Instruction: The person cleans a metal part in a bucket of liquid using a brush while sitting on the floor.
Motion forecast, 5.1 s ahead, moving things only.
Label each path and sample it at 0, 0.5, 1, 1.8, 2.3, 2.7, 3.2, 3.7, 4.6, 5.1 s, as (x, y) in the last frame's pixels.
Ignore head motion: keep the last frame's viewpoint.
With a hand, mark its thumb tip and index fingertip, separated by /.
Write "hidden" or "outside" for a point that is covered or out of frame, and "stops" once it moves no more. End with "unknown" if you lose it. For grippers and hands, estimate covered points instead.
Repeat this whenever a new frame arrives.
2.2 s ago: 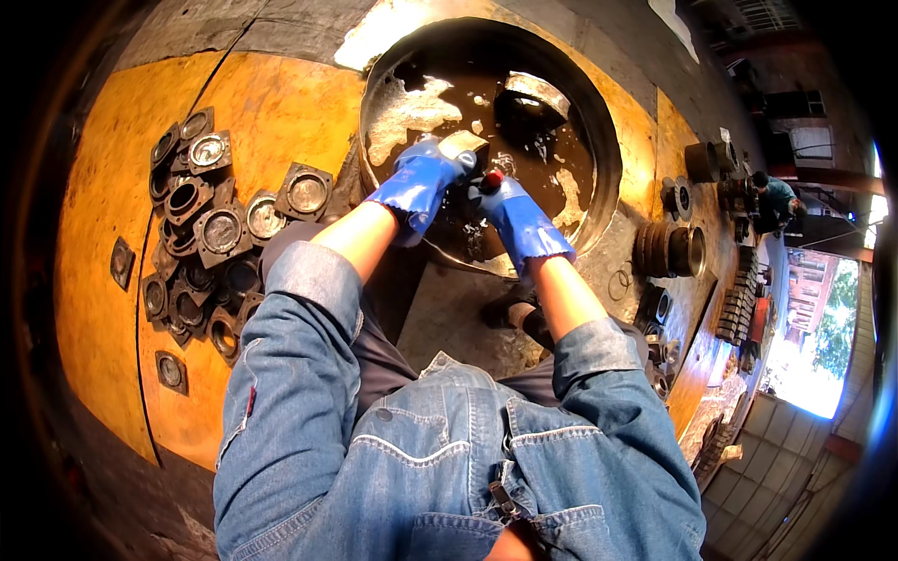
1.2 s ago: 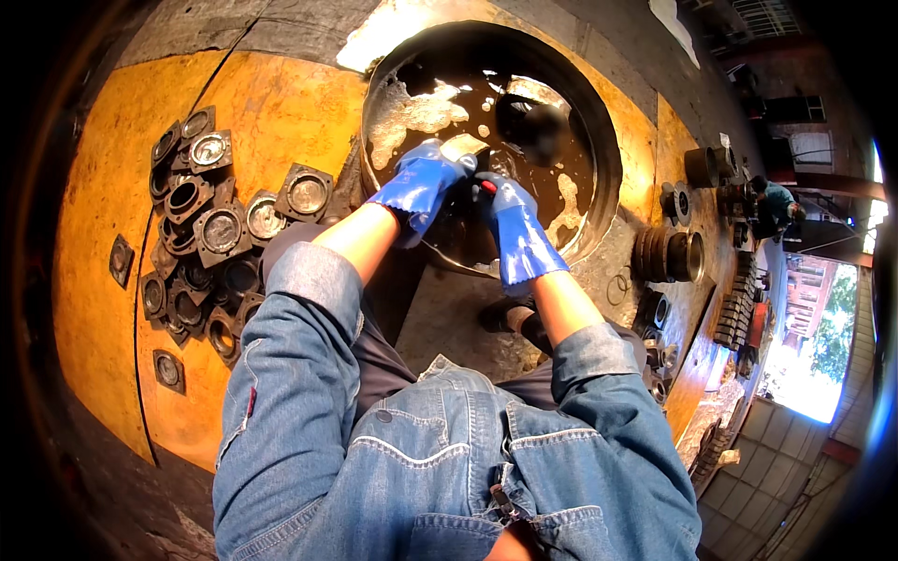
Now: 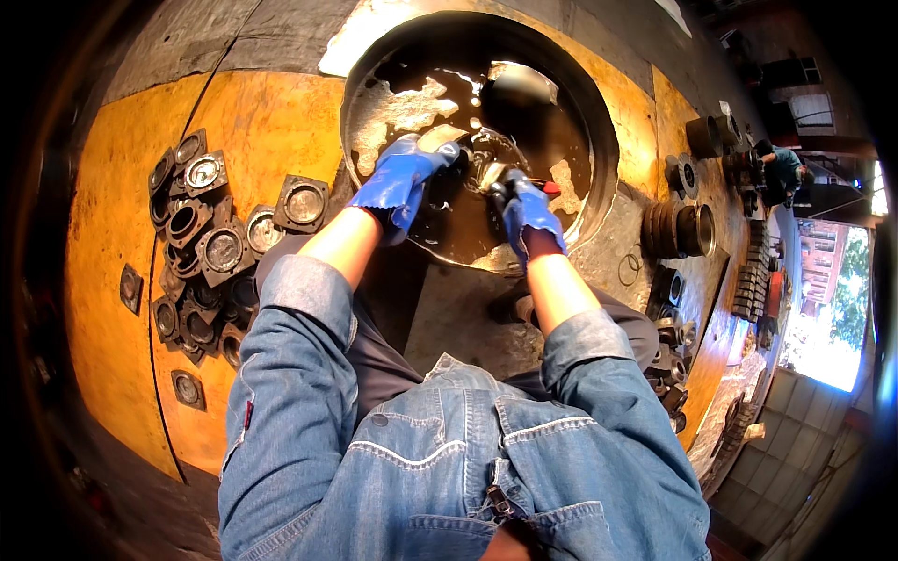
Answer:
brush with red-tipped handle: (511, 181) (497, 203) (526, 193) (524, 170) (506, 189) (518, 131) hidden hidden (530, 161) (508, 149)
metal bearing housing with bolt holes: (443, 154) (452, 158) (475, 178) (468, 175) (468, 175) (468, 175) (468, 175) (468, 175) (461, 170) (476, 181)
left hand: (458, 146)/(461, 136) (439, 173)/(422, 150) (440, 185)/(445, 161) (416, 107)/(423, 115) (417, 99)/(432, 118) (410, 91)/(422, 107) (416, 88)/(433, 108) (473, 177)/(484, 201) (470, 178)/(473, 191) (479, 206)/(461, 213)
right hand: (514, 172)/(505, 180) (498, 196)/(485, 202) (531, 179)/(520, 179) (534, 192)/(523, 177) (497, 183)/(489, 196) (524, 121)/(507, 122) unknown

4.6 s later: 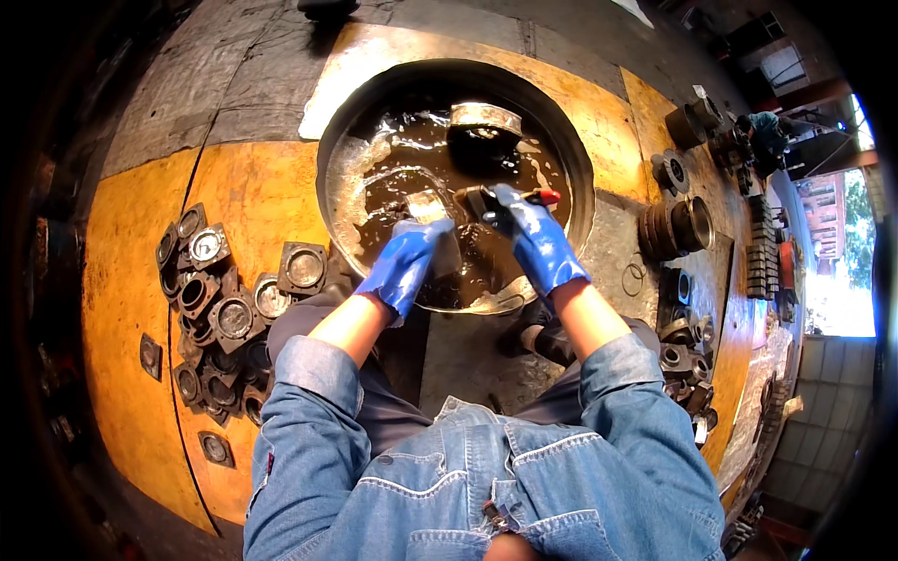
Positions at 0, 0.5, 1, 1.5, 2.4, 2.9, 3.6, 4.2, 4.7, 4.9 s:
brush with red-tipped handle: (505, 199) (486, 190) (466, 203) (481, 192) (466, 198) (427, 183) (431, 230) (439, 250) (452, 227) (461, 212)
metal bearing housing with bolt holes: (432, 224) (451, 231) (451, 231) (453, 230) (427, 224) (415, 226) (405, 236) (409, 231) (413, 229) (418, 227)
left hand: (449, 227)/(455, 238) (464, 251)/(449, 260) (455, 267)/(427, 259) (460, 265)/(443, 261) (409, 228)/(416, 234) (390, 223)/(409, 225) (379, 211)/(379, 202) (388, 197)/(398, 223) (394, 200)/(403, 227) (398, 198)/(407, 224)
right hand: (503, 200)/(493, 199) (485, 184)/(474, 187) (456, 202)/(462, 212) (484, 186)/(469, 191) (475, 184)/(469, 194) (458, 191)/(459, 199) (412, 223)/(407, 224) (434, 240)/(421, 234) (448, 218)/(441, 224) (462, 210)/(453, 204)

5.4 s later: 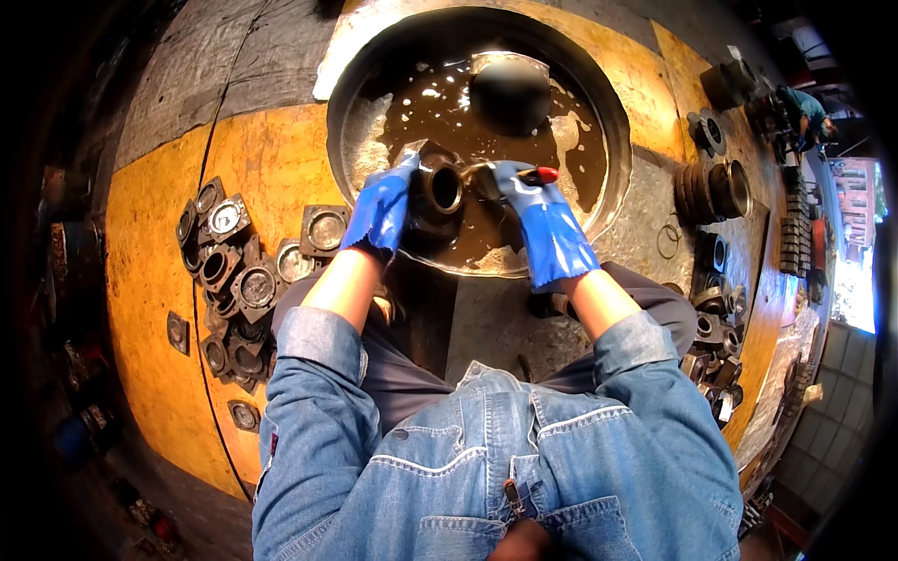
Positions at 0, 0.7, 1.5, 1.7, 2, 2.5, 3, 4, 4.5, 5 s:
brush with red-tipped handle: (505, 177) (484, 138) (508, 163) (514, 158) (508, 198) (493, 153) (498, 183) (473, 202) (515, 190) (505, 178)
metal bearing housing with bolt holes: (436, 189) (437, 187) (435, 189) (437, 188) (439, 186) (441, 186) (435, 186) (439, 187) (442, 194) (466, 206)
left hand: (420, 152)/(433, 179) (406, 170)/(410, 163) (408, 171)/(412, 159) (409, 175)/(414, 157) (411, 160)/(416, 165) (415, 154)/(419, 165) (408, 162)/(419, 157) (430, 167)/(427, 170) (454, 157)/(457, 158) (486, 176)/(470, 163)
right hand: (503, 177)/(499, 175) (489, 122)/(474, 137) (505, 164)/(505, 167) (514, 169)/(505, 150) (494, 189)/(495, 199) (485, 170)/(480, 152) (500, 173)/(486, 174) (467, 200)/(452, 183) (521, 183)/(507, 194) (504, 166)/(489, 168)

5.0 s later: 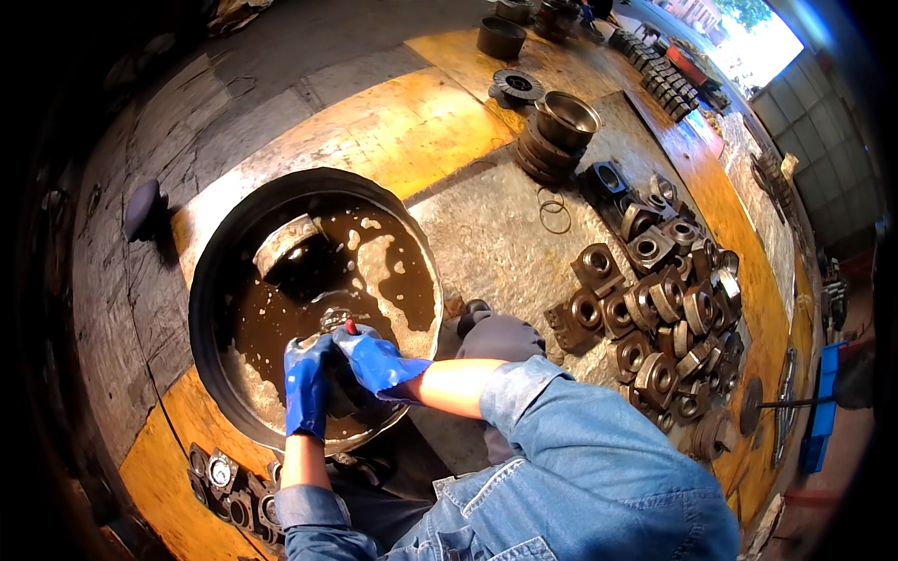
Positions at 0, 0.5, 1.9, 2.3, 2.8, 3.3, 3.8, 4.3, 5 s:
brush with red-tipped handle: (344, 337) (363, 311) (354, 316) (367, 321) (332, 342) (361, 316) (344, 339) (339, 332) (333, 352)
metal bearing housing with bolt holes: (341, 376) (338, 345) (341, 354) (348, 353) (327, 373) (315, 370) (317, 376) (321, 371) (315, 378)
left hand: (331, 346)/(319, 340) (354, 346)/(318, 329) (346, 388)/(313, 363) (353, 373)/(331, 357) (340, 375)/(315, 362) (332, 403)/(297, 393) (331, 401)/(304, 388) (328, 399)/(303, 390) (318, 400)/(298, 380)
right hand: (333, 330)/(328, 339) (357, 318)/(355, 316) (346, 315)/(352, 320) (364, 330)/(350, 328) (318, 342)/(322, 323) (349, 325)/(360, 327) (339, 349)/(341, 344) (333, 337)/(332, 337) (327, 348)/(324, 348)

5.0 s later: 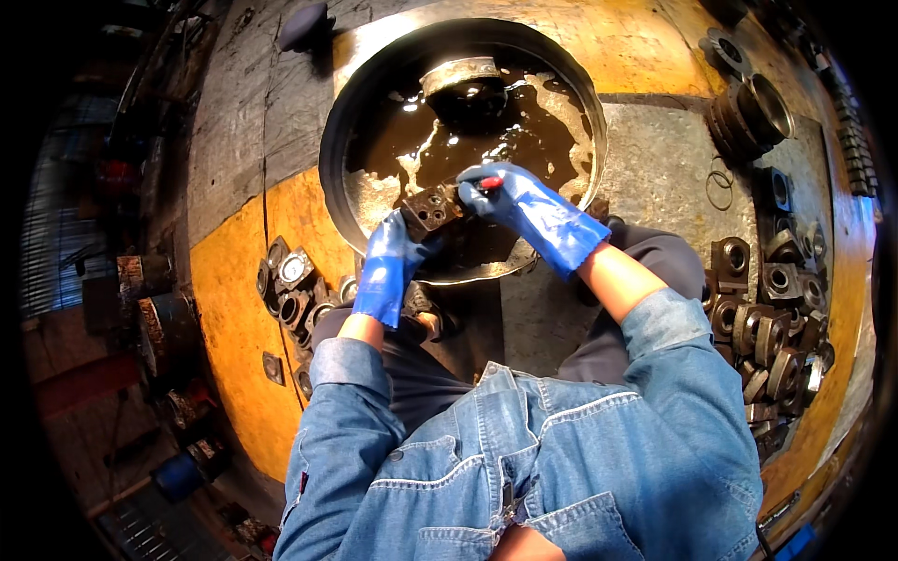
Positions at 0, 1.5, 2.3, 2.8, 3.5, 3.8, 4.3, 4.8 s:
brush with red-tipped handle: (470, 189) (505, 170) (459, 178) (457, 179) (502, 173) (483, 141) (463, 167) (509, 160)
left hand: (430, 229)/(419, 205) (435, 241)/(412, 218) (440, 240)/(423, 212) stops
right hand: (467, 182)/(463, 181) (497, 170)/(505, 174) (446, 185)/(452, 186) (449, 185)/(451, 187) (499, 172)/(509, 170) (473, 140)/(477, 162) (450, 176)/(457, 181) (499, 169)/(510, 174)

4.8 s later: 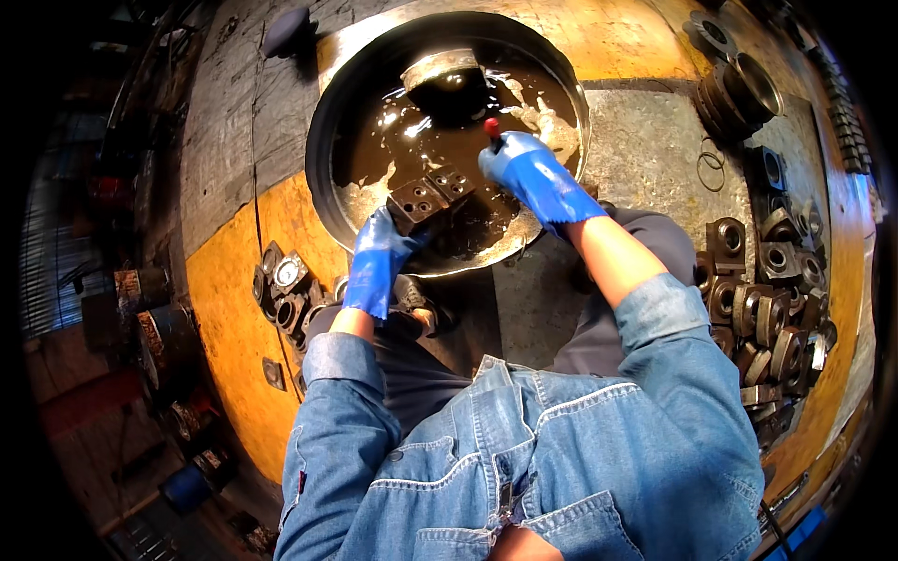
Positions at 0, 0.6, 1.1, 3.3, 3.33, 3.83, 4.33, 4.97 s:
brush with red-tipped handle: (494, 149) (442, 148) (462, 174) (422, 183) (428, 182) (439, 179) (492, 153) (493, 152)
metal bearing housing with bolt holes: (429, 198) (427, 201) (427, 202) (416, 216) (419, 213) (420, 207) (432, 195) (434, 190)
right hand: (485, 158)/(497, 163) (441, 150)/(448, 161) (451, 184)/(466, 188) (418, 191)/(406, 181) (421, 193)/(410, 185) (440, 187)/(442, 189) (478, 157)/(485, 155) (484, 159)/(484, 156)

